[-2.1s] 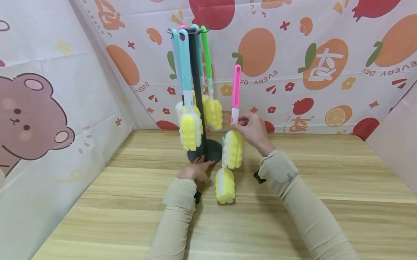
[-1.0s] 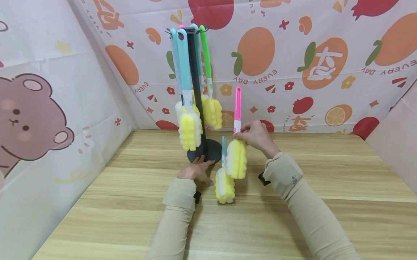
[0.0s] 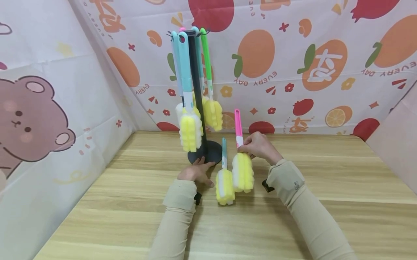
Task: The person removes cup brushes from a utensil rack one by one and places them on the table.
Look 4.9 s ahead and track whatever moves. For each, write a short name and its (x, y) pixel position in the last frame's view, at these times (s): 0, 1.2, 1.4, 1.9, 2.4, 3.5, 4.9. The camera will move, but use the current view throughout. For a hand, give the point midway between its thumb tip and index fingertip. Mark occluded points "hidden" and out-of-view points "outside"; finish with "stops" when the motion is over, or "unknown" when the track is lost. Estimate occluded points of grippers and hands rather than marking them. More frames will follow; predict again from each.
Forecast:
pink-handled yellow sponge cup brush: (241, 154) (242, 164) (242, 164) (242, 167) (242, 171) (240, 173) (237, 174)
right hand: (229, 150) (230, 159) (230, 160) (230, 164) (229, 167) (228, 171) (224, 171)

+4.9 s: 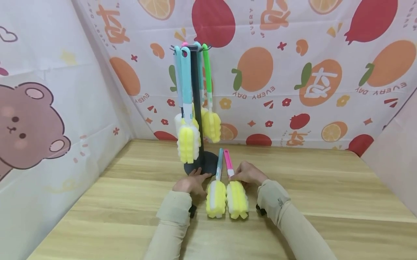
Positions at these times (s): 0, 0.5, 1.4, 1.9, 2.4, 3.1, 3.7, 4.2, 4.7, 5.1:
right hand: (221, 182) (224, 177) (224, 162) (221, 155) (218, 144) (218, 134) (217, 122) (215, 114) (211, 108) (209, 107)

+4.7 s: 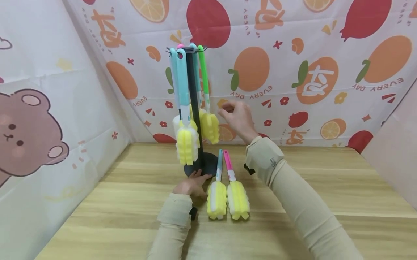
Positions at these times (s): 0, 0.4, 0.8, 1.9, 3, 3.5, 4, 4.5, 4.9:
green-handled yellow sponge cup brush: (207, 100) (207, 100) (207, 100) (207, 100) (213, 97) (216, 100) (224, 102) (227, 105) (229, 106)
right hand: (208, 109) (207, 107) (204, 105) (195, 107) (200, 104) (205, 107) (212, 108) (215, 110) (217, 112)

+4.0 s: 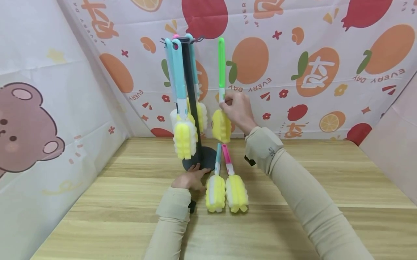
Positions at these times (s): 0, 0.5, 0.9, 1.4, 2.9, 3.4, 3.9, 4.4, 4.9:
green-handled yellow sponge cup brush: (222, 95) (225, 98) (227, 100) (231, 102) (235, 117) (236, 123) (239, 129) (241, 134) (242, 139)
right hand: (210, 102) (213, 104) (215, 106) (219, 108) (224, 121) (225, 127) (228, 133) (230, 139) (231, 142)

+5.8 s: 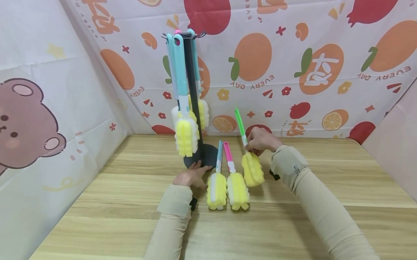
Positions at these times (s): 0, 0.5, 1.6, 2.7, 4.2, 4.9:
green-handled yellow sponge cup brush: (247, 148) (248, 153) (250, 161) (251, 171) (252, 171) (249, 174)
right hand: (235, 150) (237, 154) (239, 161) (240, 170) (240, 166) (236, 168)

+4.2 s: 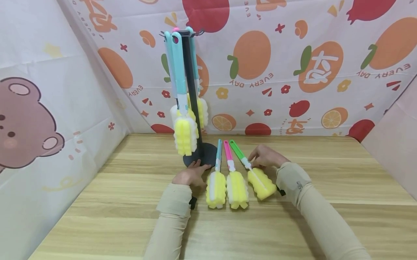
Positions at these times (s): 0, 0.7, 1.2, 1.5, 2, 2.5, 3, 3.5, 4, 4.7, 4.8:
right hand: (239, 164) (235, 167) (236, 151) (234, 147) (232, 141) (230, 135) (228, 130) (222, 124) (217, 122) (208, 118) (207, 118)

